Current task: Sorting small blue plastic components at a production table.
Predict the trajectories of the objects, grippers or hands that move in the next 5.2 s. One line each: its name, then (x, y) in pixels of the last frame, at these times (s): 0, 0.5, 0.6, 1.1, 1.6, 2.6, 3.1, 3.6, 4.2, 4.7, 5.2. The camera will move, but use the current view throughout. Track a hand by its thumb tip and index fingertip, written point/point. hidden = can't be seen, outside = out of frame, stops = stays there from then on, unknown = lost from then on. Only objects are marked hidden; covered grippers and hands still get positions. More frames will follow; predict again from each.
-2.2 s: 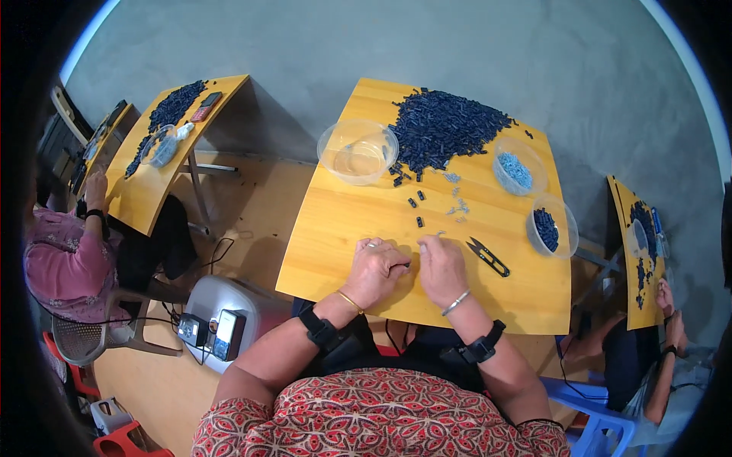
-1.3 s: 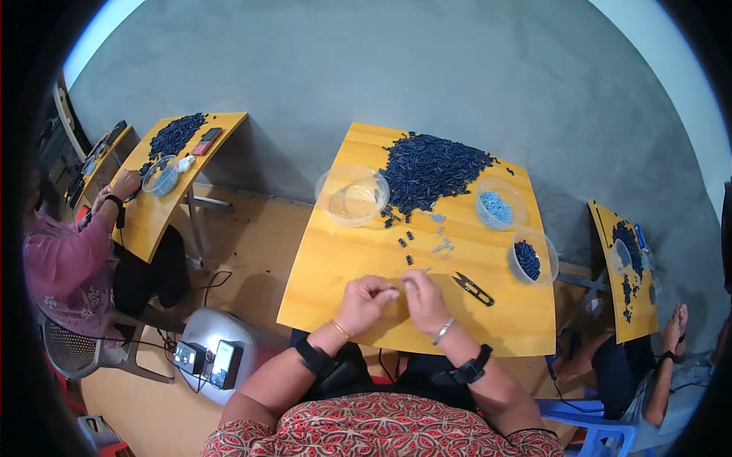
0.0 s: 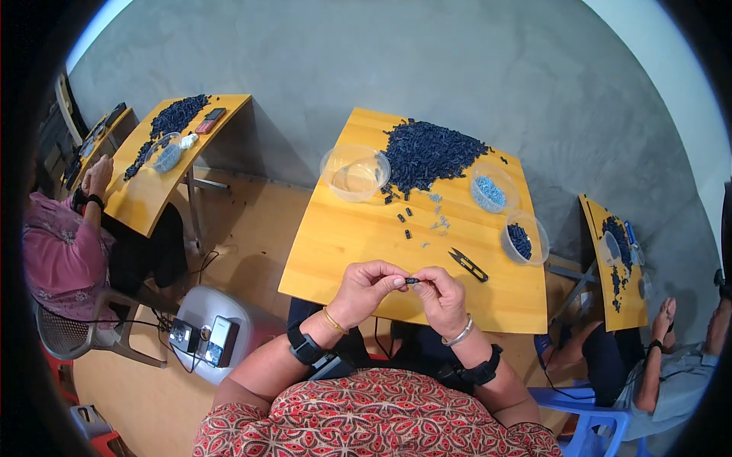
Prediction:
small dark blue plastic component: (412, 280) (417, 280) (432, 265) hidden hidden hidden hidden hidden hidden hidden hidden
left hand: (399, 281)/(405, 278) (405, 282)/(409, 280) (392, 280)/(397, 280) (369, 267)/(372, 268) (354, 261)/(362, 261) (379, 280)/(358, 235) (390, 284)/(372, 245) (390, 283)/(377, 245) unknown
right hand: (417, 285)/(417, 280) (422, 283)/(424, 276) (442, 271)/(444, 265) (483, 232)/(484, 227) (441, 229)/(441, 228) (431, 249)/(433, 244) (421, 269)/(419, 261) (421, 266)/(418, 260) (401, 255)/(401, 251) (424, 235)/(427, 233) (368, 225)/(368, 219)

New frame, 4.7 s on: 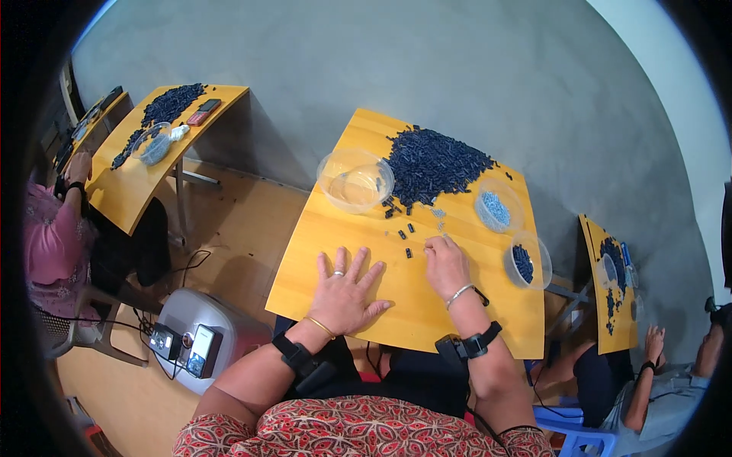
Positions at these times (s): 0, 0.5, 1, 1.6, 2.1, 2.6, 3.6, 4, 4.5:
small dark blue plastic shell: (408, 252) (408, 252) (408, 252) (408, 252) hidden hidden (406, 291) (413, 299) (413, 298)
left hand: (386, 304)/(376, 263) (388, 305)/(368, 260) (387, 305)/(367, 259) (388, 266)/(386, 261) (394, 256)/(395, 252) (394, 259)/(392, 250) (395, 293)/(406, 284) (402, 300)/(408, 287) (402, 299)/(409, 288)
right hand: (426, 252)/(428, 251) (366, 238)/(365, 232) (386, 260)/(381, 251) (432, 278)/(433, 274) (427, 278)/(428, 275) (432, 278)/(430, 275) (438, 300)/(438, 294) (429, 305)/(431, 301) (429, 305)/(430, 300)

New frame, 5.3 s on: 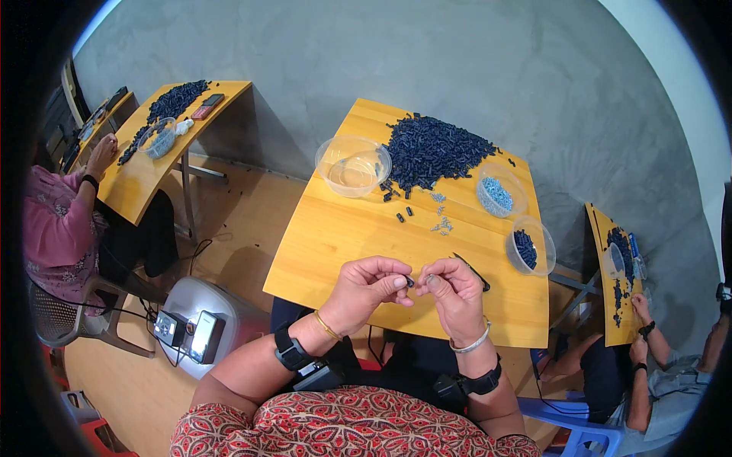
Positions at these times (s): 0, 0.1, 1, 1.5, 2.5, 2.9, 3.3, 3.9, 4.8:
small dark blue plastic shell: (409, 282) (408, 281) (416, 282) (415, 282) (414, 289) (410, 280) (407, 273) (396, 279) (365, 251)
left hand: (399, 280)/(406, 273) (395, 279)/(402, 273) (402, 286)/(405, 282) (405, 288)/(405, 285) (402, 292)/(402, 291) (398, 284)/(400, 283) (396, 278)/(401, 271) (388, 281)/(392, 279) (356, 255)/(362, 250)
right hand: (427, 281)/(426, 275) (428, 280)/(428, 275) (425, 282)/(428, 279) (424, 283)/(430, 284) (419, 290)/(424, 289) (418, 284)/(418, 279) (420, 284)/(417, 275) (402, 288)/(401, 282) (401, 196)/(401, 194)

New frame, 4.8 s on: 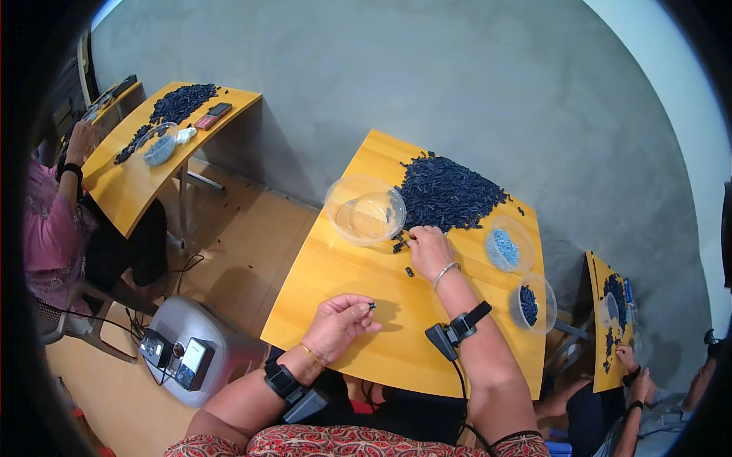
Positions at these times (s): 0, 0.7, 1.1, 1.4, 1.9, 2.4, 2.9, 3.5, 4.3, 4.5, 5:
small dark blue plastic shell: (372, 305) (409, 343) (414, 350) (414, 347) (411, 345) (414, 346) stops
small dark blue plastic shell: (411, 236) (419, 332) (416, 344) (417, 344) (425, 347) (424, 349) stops
left hand: (362, 309)/(368, 304) (394, 340)/(404, 336) (401, 347)/(413, 344) (403, 343)/(412, 342) (399, 342)/(411, 341) (401, 344)/(412, 342) (404, 352)/(412, 350) stops
right hand: (410, 244)/(410, 242) (422, 336)/(422, 330) (421, 348)/(421, 343) (418, 352)/(418, 346) (431, 351)/(431, 344) (428, 356)/(429, 349) (427, 360)/(432, 358) stops

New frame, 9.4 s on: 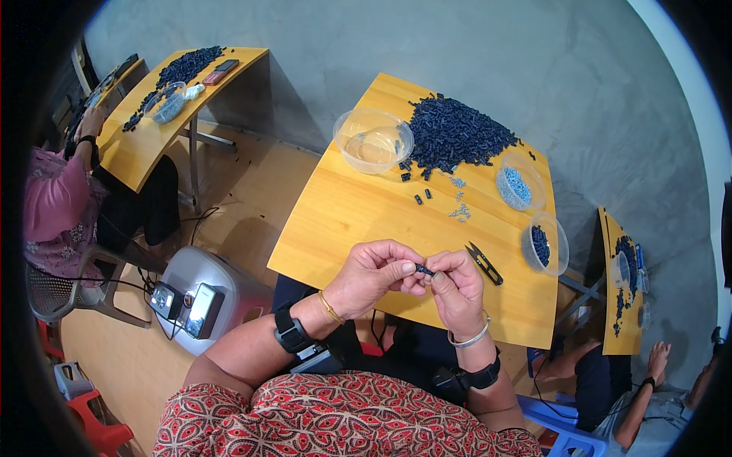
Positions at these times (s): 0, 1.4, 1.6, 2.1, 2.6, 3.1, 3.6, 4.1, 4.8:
small dark blue plastic shell: (420, 267) (419, 272) (416, 273) (437, 301) (404, 261) (402, 257) (381, 234) stops
left hand: (409, 266)/(417, 264) (409, 275)/(414, 269) (406, 275)/(412, 271) (427, 303)/(434, 301) (394, 259)/(404, 257) (391, 258)/(404, 254) (372, 234)/(382, 231) stops
right hand: (434, 275)/(435, 269) (432, 279)/(433, 278) (430, 279)/(430, 279) (420, 280)/(420, 281) (409, 259)/(409, 258) (409, 259)/(409, 258) (434, 227)/(434, 226) (425, 180)/(424, 174) (419, 187)/(421, 185)

